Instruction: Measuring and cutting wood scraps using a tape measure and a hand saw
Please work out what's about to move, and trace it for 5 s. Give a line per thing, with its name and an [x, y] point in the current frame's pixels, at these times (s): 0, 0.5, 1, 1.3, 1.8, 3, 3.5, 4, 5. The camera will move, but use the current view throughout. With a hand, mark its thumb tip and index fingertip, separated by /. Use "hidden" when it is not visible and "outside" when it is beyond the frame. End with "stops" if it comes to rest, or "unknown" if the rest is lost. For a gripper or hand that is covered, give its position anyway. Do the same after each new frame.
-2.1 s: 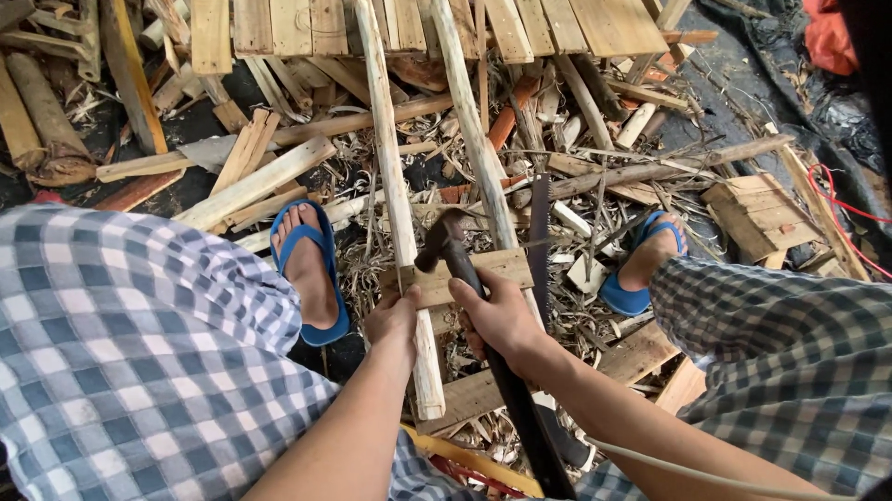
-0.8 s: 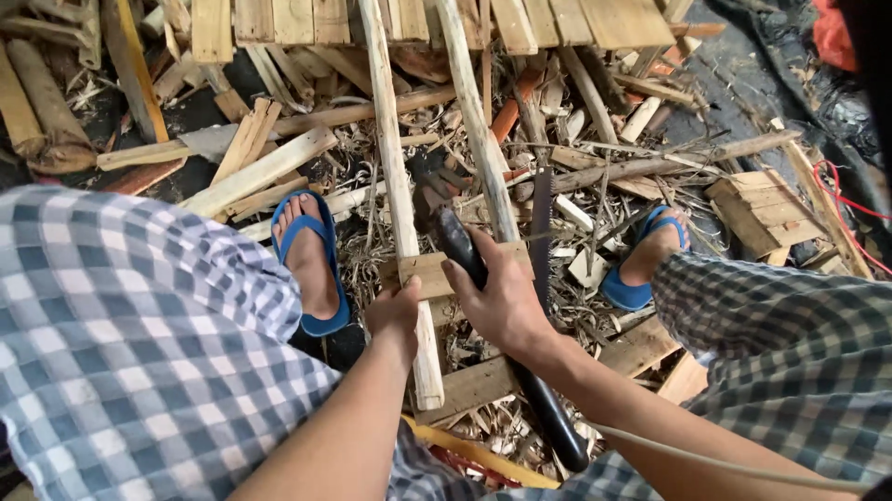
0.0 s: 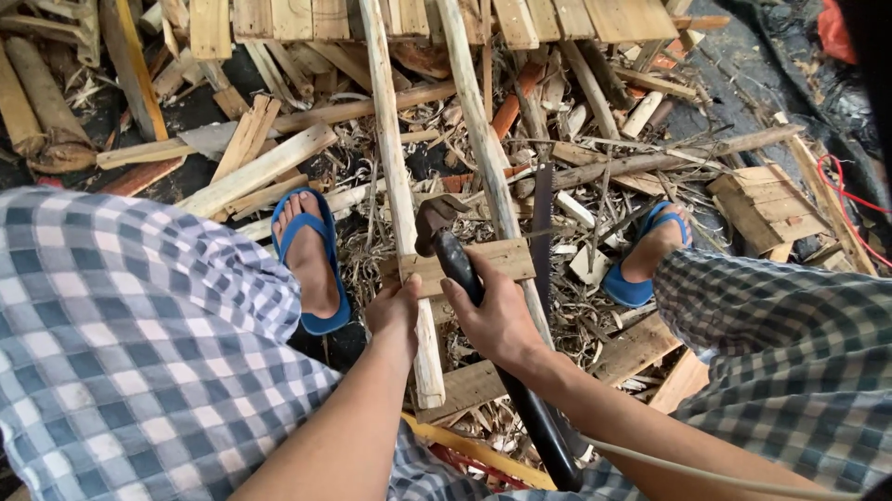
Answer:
claw hammer with black handle: [491, 331] [483, 338] [481, 292] [489, 333] [483, 324] [480, 342] [481, 358] [470, 349] [445, 366]
right hand: [446, 283]/[461, 255] [421, 293]/[440, 262] [437, 258]/[446, 220] [435, 285]/[451, 256] [442, 279]/[451, 248] [440, 285]/[447, 271] [472, 270]/[453, 289] [476, 265]/[459, 281] [456, 285]/[454, 299]

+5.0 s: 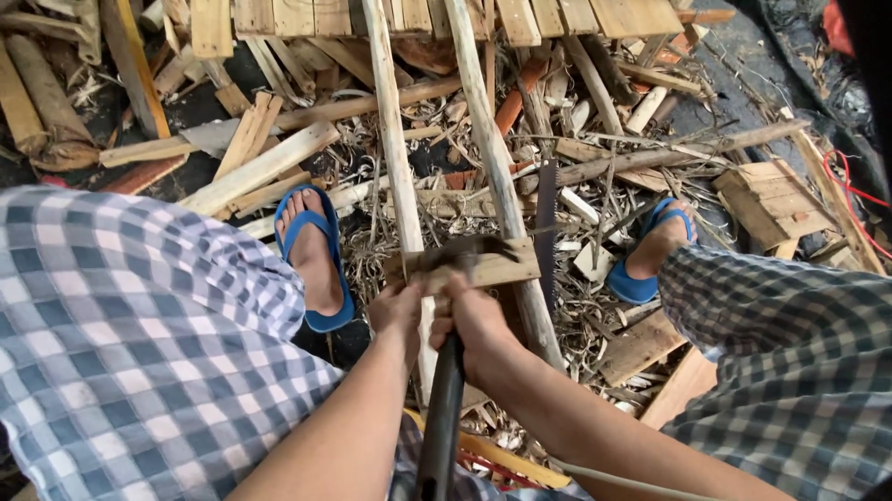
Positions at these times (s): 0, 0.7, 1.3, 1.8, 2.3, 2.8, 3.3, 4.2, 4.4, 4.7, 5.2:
claw hammer with black handle: [449, 362] [492, 332] [499, 324] [489, 309] [504, 309] [523, 325] [497, 342] [488, 340] [491, 338] [504, 342] [480, 356]
right hand: [459, 281]/[457, 294] [438, 300]/[445, 275] [446, 299]/[460, 273] [438, 284]/[442, 251] [446, 271]/[458, 242] [484, 246]/[478, 261] [464, 264]/[458, 276] [472, 257]/[461, 271] [480, 256]/[473, 270] [500, 257]/[489, 270] [473, 269]/[472, 285]

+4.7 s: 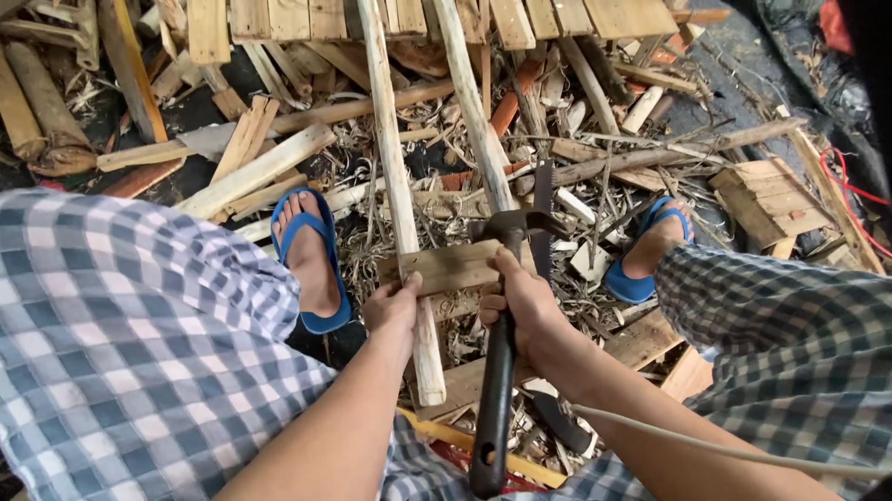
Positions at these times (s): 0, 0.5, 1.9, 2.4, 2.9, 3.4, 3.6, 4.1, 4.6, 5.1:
claw hammer with black handle: [502, 341] [478, 356] [563, 312] [576, 357] [567, 362] [568, 365] stops
left hand: [427, 277]/[409, 286] [423, 281]/[406, 290] [427, 276]/[406, 299] [447, 339]/[418, 341] [439, 345]/[422, 344] [438, 344]/[417, 345] [445, 333]/[409, 335] [442, 311]/[401, 305] [402, 281]/[398, 282] [408, 273]/[394, 272]
right hand: [496, 256]/[486, 270] [469, 269]/[469, 284] [533, 264]/[540, 269] [540, 326]/[564, 326] [533, 334]/[555, 337] stops

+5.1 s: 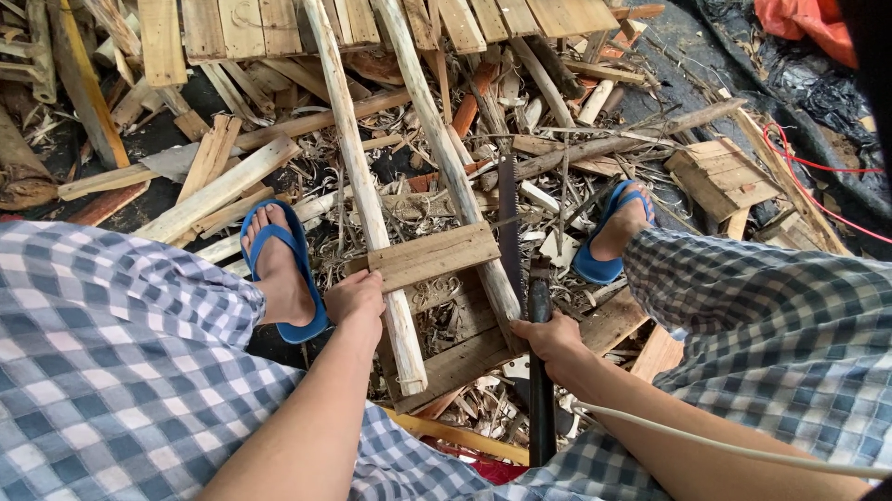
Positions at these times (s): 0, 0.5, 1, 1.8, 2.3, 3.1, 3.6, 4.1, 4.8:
claw hammer with black handle: [541, 359] [541, 358] [540, 359] [551, 360] [547, 350] [546, 350] [545, 356] [550, 365] [605, 373]
wooden frame of two poles with a cross plank: [433, 256] [434, 256] [433, 256] [436, 254] [432, 250] [431, 247] [431, 252] [434, 258] [430, 275]
left hand: [378, 272]/[365, 272] [379, 271]/[364, 271] [378, 274]/[362, 273] [370, 179]/[350, 188] [360, 169]/[350, 171] [353, 164]/[336, 171] [322, 199]/[295, 212] [313, 272]/[301, 278] [323, 283]/[320, 278]
right hand: [508, 327]/[530, 329] [512, 325]/[531, 332] [512, 324]/[534, 331] [514, 324]/[531, 330] [505, 323]/[527, 330] [507, 319]/[526, 328] [504, 322]/[527, 327] [523, 313]/[537, 325] [590, 341]/[592, 348]

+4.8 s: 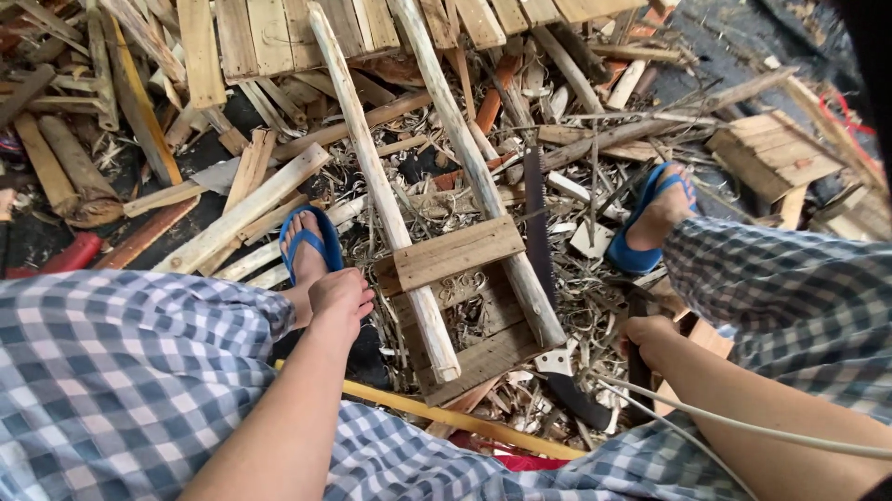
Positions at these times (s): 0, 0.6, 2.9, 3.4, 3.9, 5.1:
claw hammer with black handle: [640, 359] [607, 381] [590, 402] stops
right hand: [624, 330]/[627, 336] [596, 382]/[609, 375] [640, 333]/[652, 327] [670, 304]/[670, 297] [653, 216]/[634, 216] [501, 203]/[482, 200]

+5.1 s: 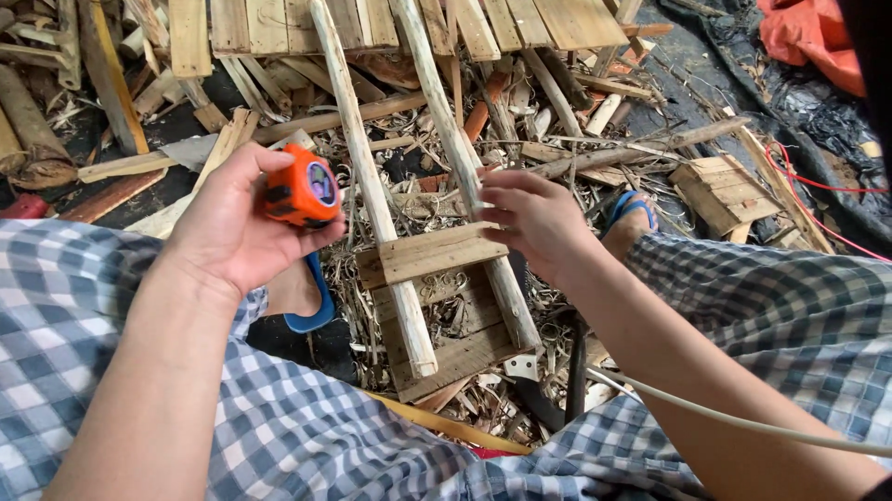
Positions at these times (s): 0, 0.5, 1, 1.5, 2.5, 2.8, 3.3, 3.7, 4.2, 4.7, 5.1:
orange tape measure: [302, 188] [338, 208] [320, 343] [359, 368] [380, 378] [380, 377] [381, 375] [336, 348] [357, 325] [403, 318] [379, 285]
left hand: [284, 157]/[308, 145] [338, 181]/[350, 179] [367, 301]/[347, 321] [405, 326]/[376, 346] [426, 354]/[394, 348] [425, 355]/[393, 349] [423, 350]/[391, 345] [385, 326]/[355, 323] [354, 251]/[369, 294] [383, 264]/[419, 273] [376, 251]/[365, 251]
right hand: [506, 185]/[487, 182] [518, 216]/[503, 217] [518, 293]/[513, 286] [509, 329]/[525, 319] [507, 326]/[522, 319] [506, 325]/[522, 318] [508, 324]/[522, 319] [536, 295]/[547, 295] [414, 314]/[416, 307] [433, 273]/[438, 275] [420, 291]/[417, 301]

